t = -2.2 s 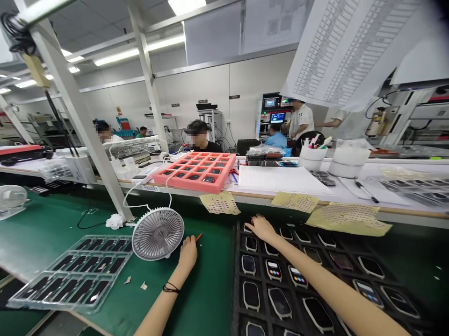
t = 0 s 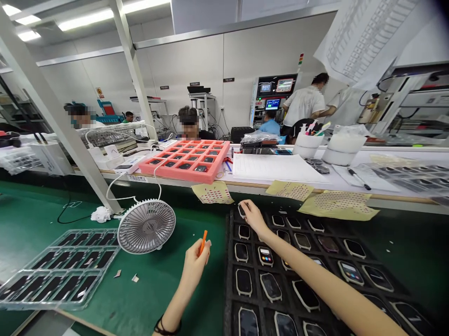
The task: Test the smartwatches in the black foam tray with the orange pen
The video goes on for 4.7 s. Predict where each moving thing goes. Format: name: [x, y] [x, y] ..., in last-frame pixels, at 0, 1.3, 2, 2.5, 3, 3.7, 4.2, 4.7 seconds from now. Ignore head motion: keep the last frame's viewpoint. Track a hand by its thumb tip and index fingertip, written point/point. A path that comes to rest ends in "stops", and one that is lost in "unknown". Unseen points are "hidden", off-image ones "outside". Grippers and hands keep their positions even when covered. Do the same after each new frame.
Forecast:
orange pen: [203, 242] [238, 242] [237, 242] [205, 241] [199, 256] [221, 243] [247, 238] [248, 240]
silver smartwatch: hidden [244, 235] [244, 238] [254, 213] [260, 216] stops
silver smartwatch: [278, 219] [278, 219] [278, 219] [278, 219] [275, 218] [274, 212] [254, 235] [254, 236]
left hand: [213, 240]/[207, 256] [237, 243]/[239, 262] [236, 244]/[239, 261] [216, 239]/[211, 256] [205, 256]/[200, 268] [225, 250]/[223, 256] [249, 242]/[248, 258] [248, 242]/[249, 257]
right hand: [237, 203]/[239, 208] [236, 222]/[239, 231] [237, 224]/[240, 232] [250, 207]/[250, 209] [270, 212]/[272, 206] [268, 205]/[267, 203] [247, 222]/[247, 228] [246, 221]/[251, 235]

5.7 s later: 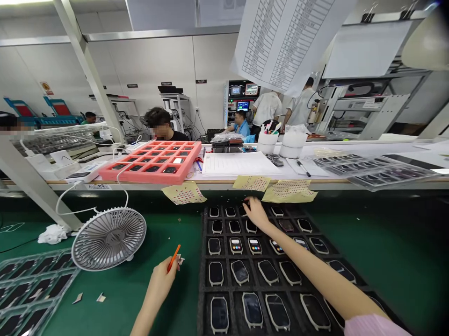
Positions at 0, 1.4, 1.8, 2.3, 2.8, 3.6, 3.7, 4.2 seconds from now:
orange pen: [173, 258] [230, 239] [231, 237] [211, 234] [182, 248] [203, 249] [234, 251] [256, 256]
silver smartwatch: [248, 203] [239, 233] [237, 233] [231, 229] [258, 206] [262, 209] stops
silver smartwatch: [278, 211] [278, 211] [278, 211] [278, 211] [276, 216] [273, 225] [264, 237] [264, 250]
left hand: [179, 256]/[178, 272] [230, 240]/[233, 255] [230, 240]/[233, 256] [222, 233]/[217, 247] [192, 249]/[185, 264] [210, 256]/[206, 266] [235, 256]/[237, 269] [256, 258]/[255, 278]
right hand: [243, 204]/[244, 200] [229, 218]/[227, 226] [228, 220]/[224, 227] [226, 216]/[228, 222] [255, 204]/[256, 201] [265, 214]/[268, 222] [257, 226]/[260, 233] [256, 235]/[258, 241]

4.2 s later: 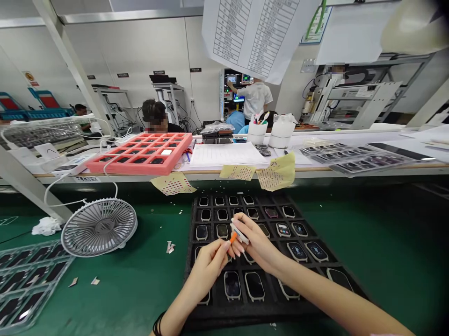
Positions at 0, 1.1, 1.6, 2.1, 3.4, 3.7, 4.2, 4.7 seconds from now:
orange pen: [232, 239] [168, 239] [164, 248] [294, 258] [227, 226] [177, 242] [171, 246] [175, 237]
silver smartwatch: [240, 233] [264, 195] [263, 200] stops
silver smartwatch: [206, 215] [206, 215] [206, 215] [206, 215] [206, 215] [206, 215] [193, 212] [175, 231]
left hand: [231, 240]/[231, 258] [177, 238]/[170, 252] [168, 248]/[167, 254] [291, 260]/[289, 262] [224, 231]/[227, 237] [174, 248]/[176, 262] [168, 251]/[176, 258] [169, 242]/[177, 256]
right hand: [232, 220]/[235, 225] [258, 191]/[258, 188] [289, 208]/[281, 206] [310, 237]/[298, 229] [264, 231]/[256, 228] [208, 215]/[209, 220] [190, 215]/[194, 209] [169, 221]/[178, 227]

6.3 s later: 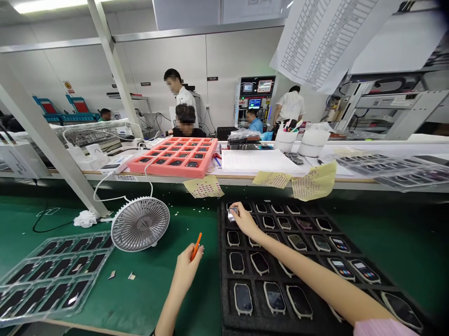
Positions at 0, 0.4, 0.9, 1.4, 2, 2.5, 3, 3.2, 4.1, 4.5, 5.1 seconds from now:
orange pen: [196, 245] [196, 251] [235, 239] [246, 235] [242, 239] [212, 233] [198, 255] [198, 250] [252, 239] [250, 239] [224, 235]
silver smartwatch: hidden [251, 221] [250, 222] [252, 229] [248, 233] [241, 227] [250, 219] stops
silver smartwatch: [268, 222] [268, 222] [268, 222] [268, 222] [268, 222] [268, 222] [268, 221] [268, 221] [257, 232] [256, 234] [248, 231]
left hand: [206, 246]/[196, 260] [202, 250]/[200, 260] [234, 242]/[239, 251] [246, 240]/[249, 256] [242, 243]/[248, 256] [222, 235]/[220, 251] [203, 253]/[199, 267] [204, 249]/[202, 261] [250, 242]/[254, 259] [250, 243]/[253, 260] [233, 233]/[231, 249]
right hand: [229, 213]/[230, 212] [247, 217]/[246, 216] [245, 213]/[245, 218] [244, 217]/[248, 226] [242, 220]/[245, 226] [241, 218]/[241, 220] [252, 215]/[253, 214] [267, 218]/[265, 215] [248, 218]/[250, 225] [248, 220]/[252, 230] [248, 218]/[246, 220]

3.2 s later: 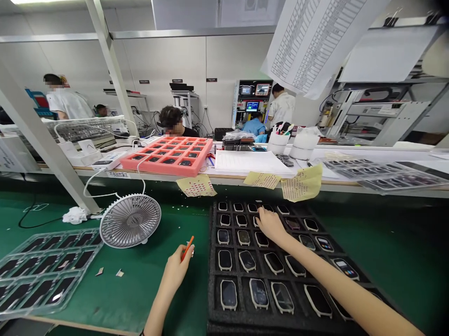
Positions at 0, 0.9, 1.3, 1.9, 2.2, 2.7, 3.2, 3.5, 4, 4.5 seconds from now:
orange pen: [187, 247] [238, 236] [237, 236] [212, 232] [186, 241] [201, 237] [242, 237] [243, 239] [233, 238] [187, 243]
silver smartwatch: [257, 220] [244, 229] [243, 230] [237, 228] [256, 219] stops
silver smartwatch: [273, 222] [273, 222] [273, 222] [273, 222] [272, 220] [270, 216] [249, 231] [250, 234] [244, 234] [274, 219]
left hand: [193, 246]/[191, 258] [235, 239]/[239, 256] [236, 239]/[238, 257] [220, 230]/[219, 246] [193, 239]/[192, 252] [202, 240]/[203, 248] [240, 240]/[242, 258] [243, 240]/[245, 259] [243, 236]/[241, 249] [195, 243]/[188, 257]
right hand: [256, 217]/[255, 215] [235, 215]/[238, 223] [235, 218]/[238, 228] [236, 216]/[235, 218] [252, 214]/[254, 216] [263, 208]/[265, 214] [241, 221]/[243, 226] [241, 222]/[245, 229] [239, 225]/[237, 224] [271, 213]/[271, 216]

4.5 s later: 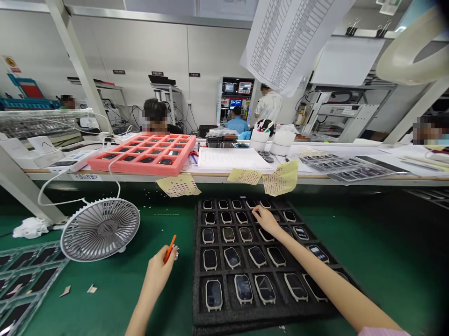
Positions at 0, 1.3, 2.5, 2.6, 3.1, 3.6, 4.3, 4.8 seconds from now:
orange pen: [170, 248] [227, 245] [226, 245] [225, 246] [229, 246] [217, 242] [171, 255] [232, 246]
purple smartwatch: hidden [233, 240] [230, 247] [234, 245] [235, 245] [232, 245] [273, 217] [273, 217]
silver smartwatch: [289, 216] [289, 216] [289, 216] [289, 216] [289, 216] [289, 216] [290, 214] [253, 225]
left hand: [178, 247]/[171, 263] [226, 246]/[228, 265] [225, 248]/[229, 270] [224, 247]/[227, 268] [227, 248]/[230, 268] [221, 239]/[217, 254] [179, 252]/[177, 265] [225, 250]/[232, 256]
right hand: [254, 209]/[254, 212] [224, 224]/[226, 229] [220, 229]/[220, 235] [222, 227]/[222, 232] [223, 227]/[224, 231] [228, 222]/[229, 224] [282, 208]/[285, 210] [249, 215]/[248, 217]

